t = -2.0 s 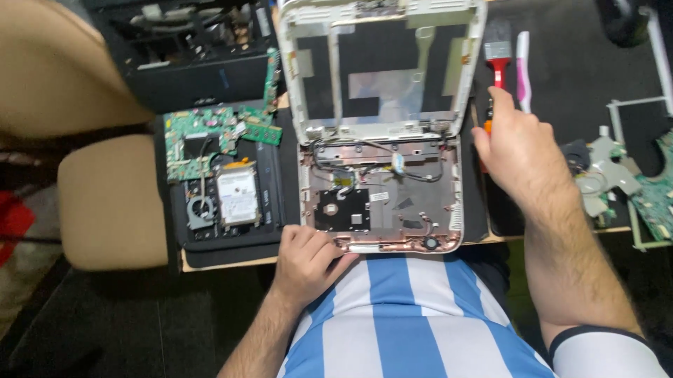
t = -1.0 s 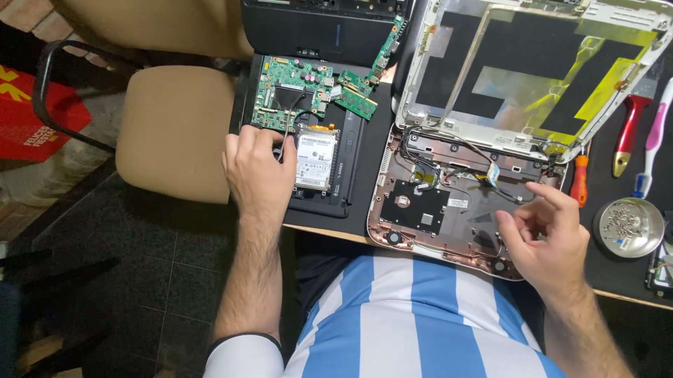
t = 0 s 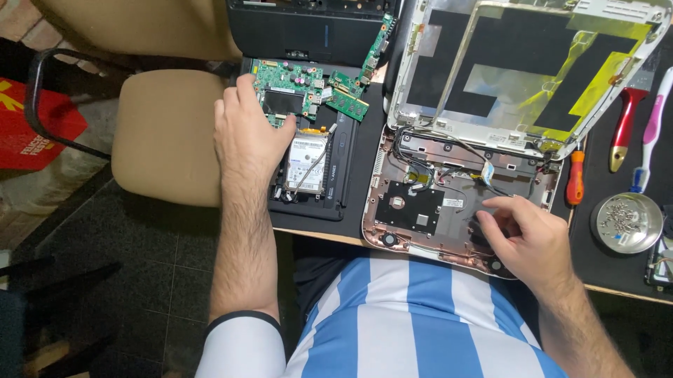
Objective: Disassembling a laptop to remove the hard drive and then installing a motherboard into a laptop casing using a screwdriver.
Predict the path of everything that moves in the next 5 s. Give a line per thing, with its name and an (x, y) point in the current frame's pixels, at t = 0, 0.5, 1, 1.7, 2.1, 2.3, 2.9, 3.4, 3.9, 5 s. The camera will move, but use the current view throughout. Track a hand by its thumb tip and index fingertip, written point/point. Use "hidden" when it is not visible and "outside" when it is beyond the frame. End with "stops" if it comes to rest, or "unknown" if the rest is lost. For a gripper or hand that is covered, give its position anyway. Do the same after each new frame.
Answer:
green motherboard with black patch: (284, 93) (275, 89) (432, 211) (438, 214) (360, 205) (355, 212) (374, 220) (379, 226) (382, 237) (385, 234)
bundle of black laptop wires: (419, 165) (419, 165) (419, 165) (419, 165) (419, 165) (420, 163) (413, 162) (417, 160) (405, 162) (399, 157)
left hand: (290, 118)/(250, 82) (282, 113)/(233, 91) (403, 230)/(385, 183) (440, 258)/(428, 194) (365, 250)/(349, 189) (352, 256)/(345, 199) (363, 265)/(365, 204) (364, 274)/(371, 212) (375, 284)/(375, 221) (379, 276)/(377, 219)
right hand: (482, 214)/(487, 207) (482, 214)/(484, 207) (521, 229)/(470, 197) (442, 255)/(458, 228) (450, 220)/(449, 211) (427, 176)/(440, 162) (420, 174)/(436, 169) (463, 190)/(462, 186) (434, 185)/(411, 174) (410, 170)/(417, 177)

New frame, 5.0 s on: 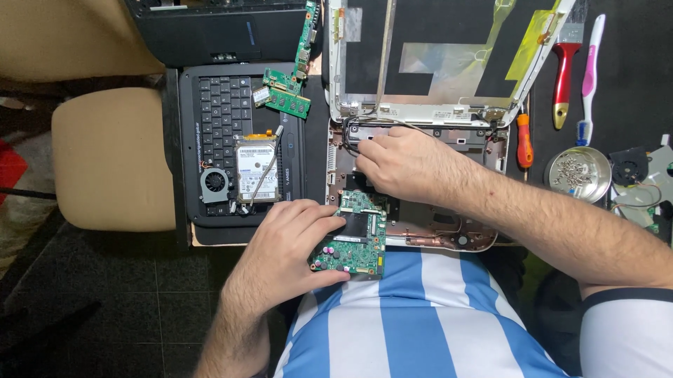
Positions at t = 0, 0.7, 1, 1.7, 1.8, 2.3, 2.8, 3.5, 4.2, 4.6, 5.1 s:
green motherboard with black patch: (353, 233) (359, 217) (356, 213) (359, 208) (359, 205) (361, 196) (360, 195) (364, 193) (374, 191) (375, 191) (379, 189)
left hand: (352, 279)/(341, 221) (357, 263)/(344, 209) (353, 259)/(342, 206) (350, 248)/(347, 200) (351, 246)/(348, 199) (351, 237)/(349, 194) (347, 236)/(348, 194) (352, 235)/(350, 194) (367, 232)/(361, 193) (372, 232)/(362, 194) (375, 227)/(365, 191)
right hand: (368, 162)/(376, 169) (380, 143)/(379, 146) (373, 150)/(374, 153) (365, 147)/(368, 137) (367, 151)/(368, 136) (396, 138)/(390, 129) (402, 154)/(408, 154) (427, 159)/(421, 154) (420, 168)/(422, 159) stops

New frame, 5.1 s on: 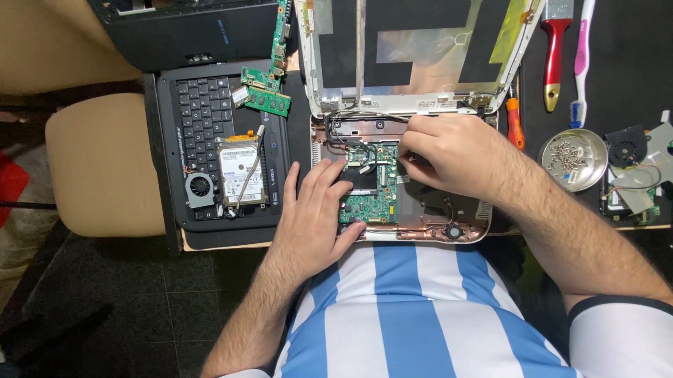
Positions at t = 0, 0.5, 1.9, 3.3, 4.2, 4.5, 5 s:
orange-handled screwdriver: (515, 124) (515, 124) (515, 124) (646, 149) (652, 180) (655, 174) (633, 173)
left hand: (363, 223)/(351, 187) (362, 217)/(352, 173) (322, 214)/(322, 197) (383, 209)/(376, 198) (378, 205)/(374, 202) stops
right hand: (407, 158)/(411, 152) (408, 161)/(408, 152) (410, 233)/(401, 208) (588, 148)/(604, 154) (620, 176)/(636, 167) (604, 158)/(614, 156) (585, 157)/(597, 156)

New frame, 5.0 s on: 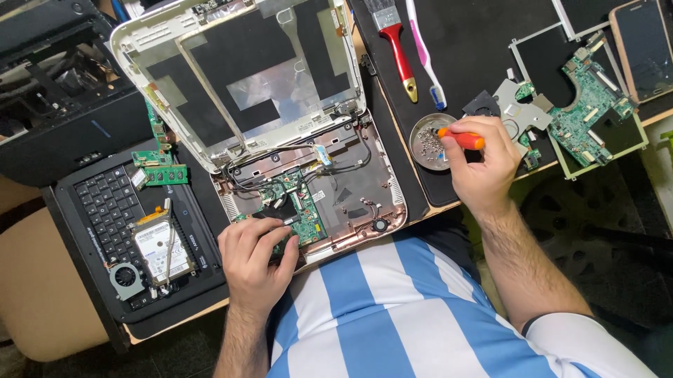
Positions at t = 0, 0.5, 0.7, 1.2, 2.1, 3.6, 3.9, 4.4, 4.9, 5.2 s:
orange-handled screwdriver: (463, 139) (478, 131) (482, 126) (332, 217) (319, 235) hidden hidden hidden hidden hidden
left hand: (292, 232)/(288, 232) (292, 232)/(288, 232) (291, 232)/(289, 230) (302, 256)/(304, 250) (317, 265)/(310, 248) (318, 265)/(309, 249) (319, 263)/(308, 253) (316, 262)/(306, 253) stops
right hand: (445, 132)/(455, 128) (465, 124)/(470, 121) (478, 122)/(472, 121) (327, 225)/(334, 213) (319, 243)/(316, 228) (318, 253)/(323, 247) (317, 253)/(319, 243) (329, 251)/(324, 243) (328, 243)/(324, 238) (329, 238)/(322, 236)

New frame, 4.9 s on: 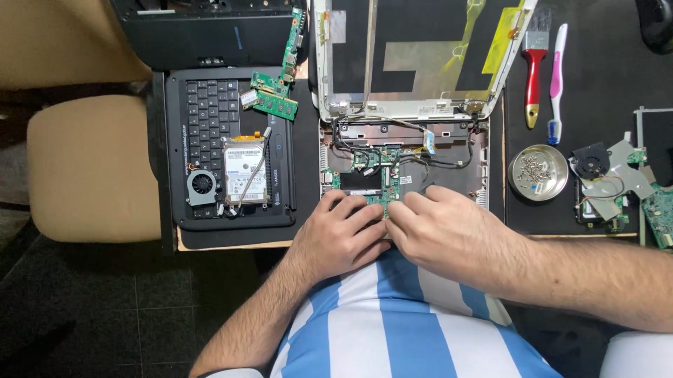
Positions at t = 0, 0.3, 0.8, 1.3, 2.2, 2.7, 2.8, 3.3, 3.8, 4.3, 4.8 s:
orange-handled screwdriver: hidden hidden hidden hidden (586, 234) (598, 201) (603, 200) (604, 197) (596, 191) (586, 189) (610, 187)
left hand: (390, 240)/(385, 227) (387, 240)/(383, 229) (387, 239)/(383, 229) (389, 240)/(383, 231) (400, 242)/(397, 222) (401, 241)/(389, 224) (399, 239)/(389, 223) (389, 223)/(385, 220) stops
right hand: (411, 228)/(407, 223) (414, 224)/(405, 220) (412, 227)/(405, 222) (415, 229)/(408, 221) (572, 229)/(571, 224) (579, 190)/(601, 190) (582, 188)/(606, 190) (582, 184)/(613, 188) (574, 179)/(601, 182) (567, 177)/(589, 178) (592, 180)/(618, 181)

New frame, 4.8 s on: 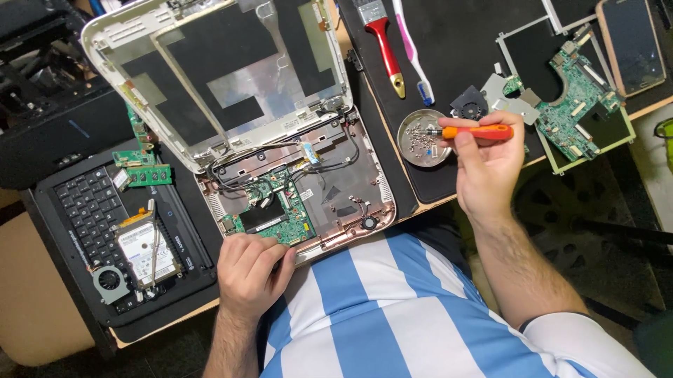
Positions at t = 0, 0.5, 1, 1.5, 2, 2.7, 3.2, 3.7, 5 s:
orange-handled screwdriver: (477, 132) (394, 173) (332, 200) (330, 205) (314, 222) (297, 219) (247, 255) (240, 266) hidden
left hand: (293, 246)/(284, 253) (280, 248)/(278, 249) (281, 234)/(276, 230) (280, 234)/(279, 234) (279, 234)/(277, 235) (252, 246)/(245, 240) (236, 281)/(235, 277) (239, 281)/(236, 274) (250, 280)/(237, 282)
right hand: (460, 131)/(483, 124) (380, 184)/(401, 158) (319, 216)/(334, 189) (313, 223)/(327, 196) (294, 235)/(309, 208) (288, 235)/(287, 195) (251, 262)/(230, 244) (247, 268)/(221, 264) (242, 278)/(242, 269)

